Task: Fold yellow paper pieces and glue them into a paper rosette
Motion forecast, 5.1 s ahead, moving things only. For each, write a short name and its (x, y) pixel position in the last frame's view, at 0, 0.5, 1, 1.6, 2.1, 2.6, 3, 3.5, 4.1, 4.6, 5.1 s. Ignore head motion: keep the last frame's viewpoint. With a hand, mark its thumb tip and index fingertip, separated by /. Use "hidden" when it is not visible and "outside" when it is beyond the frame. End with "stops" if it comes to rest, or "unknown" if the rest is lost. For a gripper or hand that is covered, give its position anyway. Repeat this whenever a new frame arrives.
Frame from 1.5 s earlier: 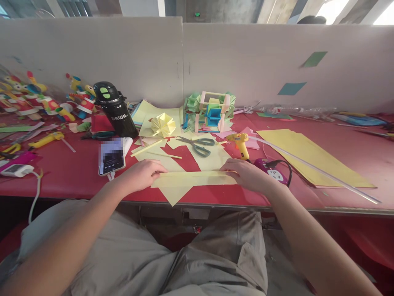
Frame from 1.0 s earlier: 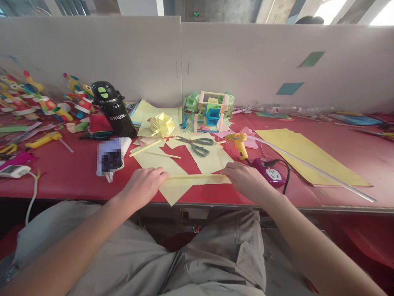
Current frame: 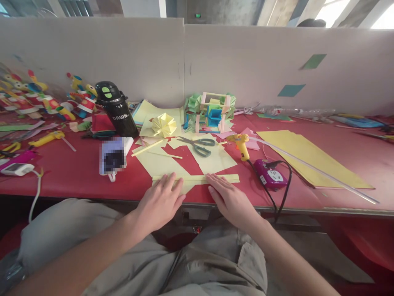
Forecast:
folded yellow paper strip: (196, 180) (197, 179) (193, 178) (187, 168) (187, 179) (187, 185) (198, 179) (203, 170) (205, 169) (205, 166) (189, 156)
left hand: (182, 194)/(183, 181) (167, 178)/(174, 184) (170, 177)/(173, 177) (175, 185)/(176, 174) (191, 164)/(188, 160) (198, 155)/(191, 149) (204, 178)/(197, 166) (202, 187)/(196, 172) (206, 194)/(198, 180) (203, 191)/(197, 183) (173, 168)/(168, 175)
right hand: (212, 189)/(204, 177) (230, 177)/(219, 175) (217, 172)/(221, 174) (202, 135)/(210, 132) (193, 140)/(199, 142) (191, 142)/(197, 152) (199, 132)/(206, 146) (210, 127)/(214, 141) (216, 125)/(217, 139) (219, 124)/(219, 138) (217, 127)/(219, 136)

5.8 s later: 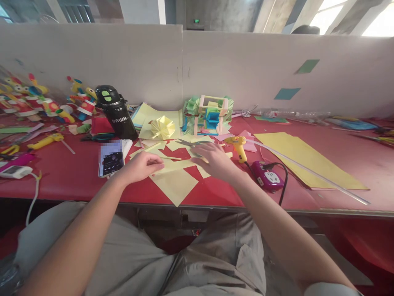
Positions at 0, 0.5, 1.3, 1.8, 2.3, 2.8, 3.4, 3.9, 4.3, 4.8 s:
folded yellow paper strip: (188, 164) (191, 166) (188, 164) (188, 175) (179, 178) (180, 176) (183, 180) (186, 187) stops
left hand: (167, 166)/(164, 169) (173, 167)/(170, 171) (156, 157)/(152, 162) (178, 174)/(179, 171) (168, 180)/(167, 177) (172, 183)/(174, 180) (183, 188)/(187, 176) (187, 181)/(186, 161) (187, 177)/(184, 164) (186, 177)/(184, 160)
right hand: (194, 158)/(191, 154) (176, 164)/(177, 168) (201, 161)/(209, 167) (188, 172)/(197, 176) (190, 169)/(198, 168) (194, 143)/(200, 143) (189, 143)/(187, 139) (187, 150)/(183, 146) (194, 151)/(192, 153) (236, 157)/(242, 152)

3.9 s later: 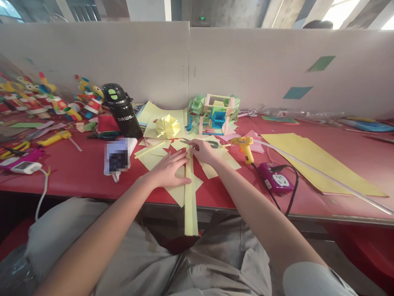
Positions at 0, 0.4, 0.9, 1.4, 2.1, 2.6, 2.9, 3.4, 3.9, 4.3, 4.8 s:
yellow hot glue gun: (244, 145) (244, 145) (244, 145) (241, 138) (211, 143) (208, 144) (204, 144) (204, 145) (205, 147) (206, 151) (209, 156)
left hand: (192, 181)/(191, 161) (192, 178)/(189, 163) (191, 177)/(188, 159) (188, 170)/(189, 161) stops
right hand: (191, 149)/(188, 145) (199, 151)/(197, 152) (243, 158)/(249, 153) (234, 146)/(240, 140) (206, 149)/(211, 149) (203, 149)/(206, 150) (201, 150)/(204, 149) (201, 150)/(204, 150) (201, 153)/(205, 154) (202, 157)/(208, 161) (206, 164)/(211, 165)

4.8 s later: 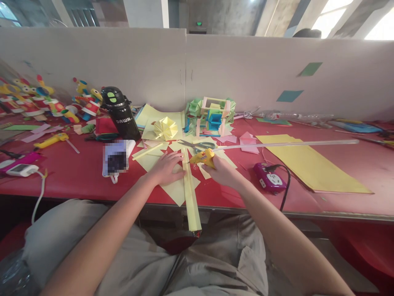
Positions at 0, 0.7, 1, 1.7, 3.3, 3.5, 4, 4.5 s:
yellow hot glue gun: (206, 157) (209, 167) (212, 173) (214, 178) (241, 165) (242, 144) stops
right hand: (203, 164)/(208, 166) (208, 175)/(214, 176) (210, 181)/(217, 183) (213, 187)/(221, 189) (234, 167)/(243, 170) (233, 151)/(238, 153) (231, 149)/(238, 147) (237, 161)/(243, 153)

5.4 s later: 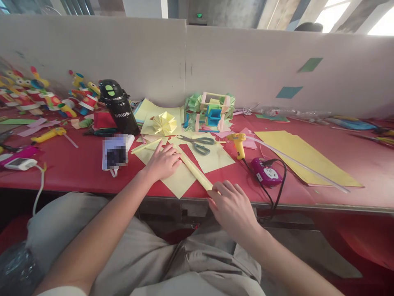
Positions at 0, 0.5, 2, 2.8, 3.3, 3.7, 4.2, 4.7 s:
folded yellow paper strip: (197, 173) (204, 174) (207, 168) stops
left hand: (181, 160)/(182, 160) (178, 158)/(180, 164) (183, 156)/(182, 161) (187, 156)/(188, 162) (187, 158)/(190, 161) (198, 173)/(199, 163) (192, 171)/(193, 161) (190, 171)/(190, 160)
right hand: (211, 198)/(211, 200) (229, 195)/(224, 200) (229, 180)/(226, 183) (231, 177)/(221, 173) (228, 174)/(219, 170) (221, 179)/(214, 172) (215, 182)/(216, 172) (225, 191)/(226, 177)

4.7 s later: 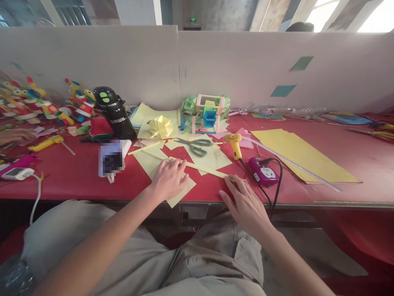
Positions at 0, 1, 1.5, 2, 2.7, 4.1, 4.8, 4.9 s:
left hand: (187, 174)/(187, 162) (189, 178)/(194, 164) (193, 180)/(197, 166) (192, 178)/(195, 166) (186, 175)/(186, 162) (185, 174)/(183, 165) stops
right hand: (222, 193)/(224, 178) (200, 183)/(199, 169) (201, 183)/(199, 169) (217, 184)/(214, 173) (232, 183)/(227, 179) (231, 187)/(226, 178) stops

